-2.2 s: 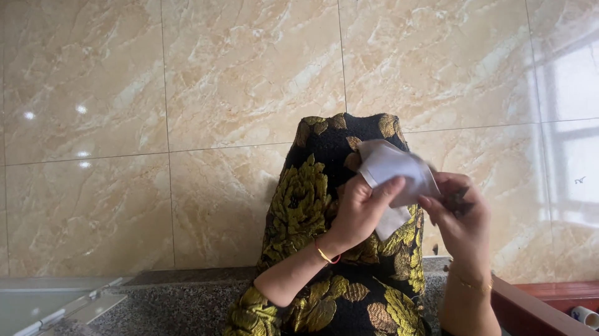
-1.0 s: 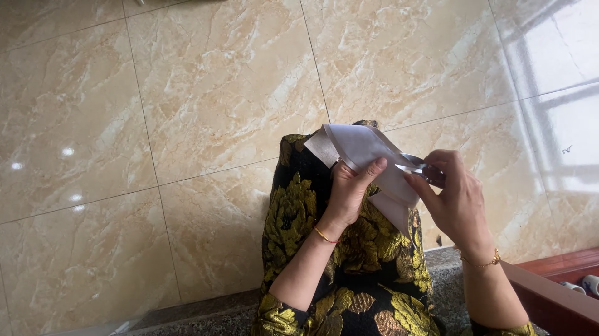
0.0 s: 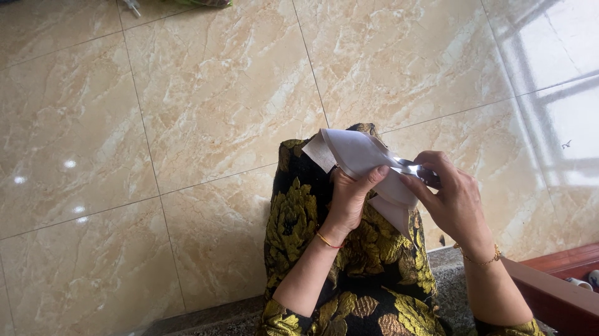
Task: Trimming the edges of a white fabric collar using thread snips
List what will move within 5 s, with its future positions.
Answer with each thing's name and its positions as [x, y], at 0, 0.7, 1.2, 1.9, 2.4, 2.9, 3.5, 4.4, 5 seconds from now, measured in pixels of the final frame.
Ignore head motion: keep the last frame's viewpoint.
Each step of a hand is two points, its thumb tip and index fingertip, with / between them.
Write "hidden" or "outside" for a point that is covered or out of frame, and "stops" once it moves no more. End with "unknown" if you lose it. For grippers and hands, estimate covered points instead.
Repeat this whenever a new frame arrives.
left hand: [388, 171]/[381, 158] [392, 170]/[385, 159] [396, 172]/[388, 160] [392, 169]/[383, 163] [397, 170]/[388, 164] [400, 172]/[393, 165] [397, 173]/[387, 167] [396, 173]/[386, 158] [400, 174]/[389, 159]

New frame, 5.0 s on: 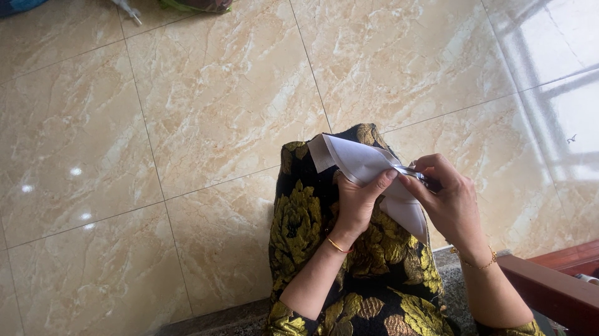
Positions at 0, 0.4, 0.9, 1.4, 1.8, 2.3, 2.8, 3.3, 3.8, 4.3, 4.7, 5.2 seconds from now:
white fabric collar: [371, 166] [372, 166] [372, 166] [373, 166] [374, 166] [377, 168] [377, 166] [374, 166] [375, 165] [375, 165] [375, 165] [383, 169]
left hand: [398, 175]/[387, 161] [400, 177]/[390, 163] [400, 177]/[391, 163] [398, 176]/[391, 163] [401, 179]/[392, 163] [400, 179]/[392, 161] [404, 178]/[395, 163] [390, 169]/[383, 163] [397, 171]/[388, 168] [398, 170]/[388, 166] [399, 171]/[390, 165] [386, 165]/[380, 160]

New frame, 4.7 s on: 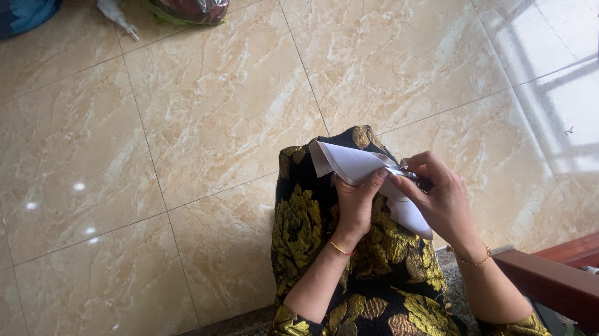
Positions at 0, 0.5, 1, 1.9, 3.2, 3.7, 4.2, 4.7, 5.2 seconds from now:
white fabric collar: [368, 167] [376, 170] [375, 172] [368, 167] [367, 167] [368, 167] [368, 167] [376, 169] [380, 172]
metal thread snips: [404, 174] [406, 176] [404, 174] [404, 171] [405, 172] [405, 171] [405, 170] [432, 156] [435, 165]
left hand: [391, 172]/[383, 166] [378, 166]/[373, 161] [378, 165]/[372, 158] [385, 171]/[376, 163] [386, 173]/[377, 164] [388, 174]/[378, 162] [388, 173]/[379, 163] [385, 172]/[386, 169] [361, 160]/[367, 155]
right hand: [389, 176]/[406, 168] [391, 179]/[408, 173] [393, 182]/[409, 172] [393, 180]/[409, 168] [393, 178]/[409, 171] [391, 177]/[409, 168] [392, 177]/[407, 169] [412, 158]/[432, 130] [418, 160]/[403, 161]

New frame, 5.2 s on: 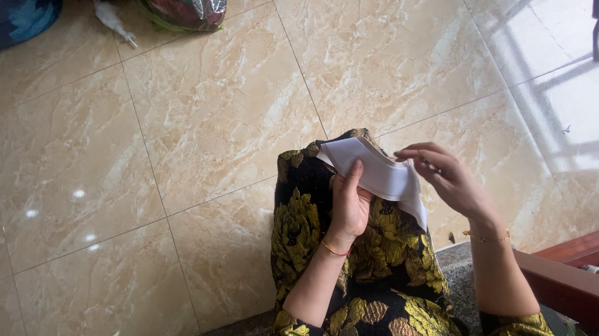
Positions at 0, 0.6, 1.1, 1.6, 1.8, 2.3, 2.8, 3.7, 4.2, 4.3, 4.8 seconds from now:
white fabric collar: [376, 173] [374, 170] [366, 166] [365, 165] [365, 165] [365, 166] [365, 166] [367, 167] [366, 167] [366, 167] [373, 172]
metal thread snips: [431, 165] [433, 161] [394, 164] [394, 165] [394, 165] [393, 167] [393, 168] [396, 168] [394, 169] [394, 169] [422, 169]
left hand: [357, 162]/[363, 156] [374, 169]/[373, 166] [377, 170]/[374, 165] [375, 171]/[374, 163] [377, 172]/[374, 163] [378, 171]/[374, 162] [379, 173]/[374, 166] [383, 172]/[379, 169] [383, 170]/[379, 169] [384, 171]/[381, 169] [365, 157]/[366, 159]
right hand: [414, 160]/[399, 162] [424, 161]/[433, 146] [386, 172]/[394, 161] [387, 173]/[396, 165] [386, 173]/[394, 165] [386, 174]/[393, 165] [387, 175]/[390, 169] [390, 173]/[396, 174] [389, 174]/[396, 172] [389, 173]/[396, 173] [396, 177]/[393, 160]

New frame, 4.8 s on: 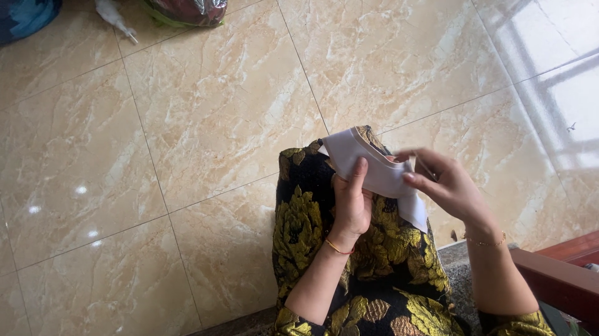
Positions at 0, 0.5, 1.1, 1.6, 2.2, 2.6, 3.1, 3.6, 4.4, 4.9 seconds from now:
metal thread snips: [426, 168] [431, 165] [420, 170] [407, 168] [407, 168] [407, 168] [424, 176] [448, 182] [440, 169] [404, 167]
left hand: [368, 155]/[370, 157] [379, 167]/[375, 160] [390, 167]/[381, 154] [393, 173]/[386, 158] [392, 172]/[384, 157] [392, 172]/[385, 157] [392, 171]/[384, 157] [350, 160]/[357, 158] [379, 167]/[377, 162] [385, 164]/[384, 165]
right hand: [400, 175]/[396, 158] [402, 175]/[404, 172] [411, 173]/[419, 158] [402, 175]/[410, 164] [402, 174]/[409, 165] [401, 174]/[409, 166] [397, 182]/[402, 165] [428, 193]/[427, 198] [441, 177]/[441, 158] [398, 176]/[408, 166]

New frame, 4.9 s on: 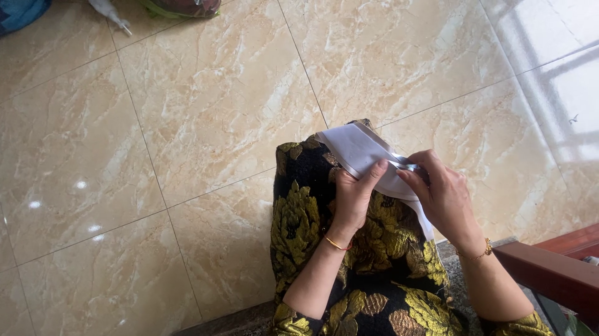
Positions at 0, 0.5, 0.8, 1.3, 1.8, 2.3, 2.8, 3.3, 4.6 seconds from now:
white fabric collar: [376, 163] [376, 163] [376, 162] [376, 162] [376, 160] [376, 161] [380, 164] [382, 167] [388, 176]
metal thread snips: [404, 163] [404, 164] [404, 165] [403, 165] [402, 164] [406, 166] [432, 165] [445, 175] [453, 183]
left hand: [385, 161]/[383, 162] [388, 168]/[382, 158] [389, 169]/[382, 158] [389, 169]/[381, 158] [389, 166]/[382, 156] [390, 168]/[383, 158] [389, 156]/[385, 146] [354, 159]/[358, 155] [377, 168]/[376, 161]
right hand: [398, 173]/[408, 162] [397, 172]/[405, 163] [396, 172]/[406, 164] [395, 172]/[406, 164] [393, 171]/[405, 162] [396, 169]/[405, 164] [405, 180]/[405, 172] [423, 187]/[424, 191] [431, 190]/[429, 185]

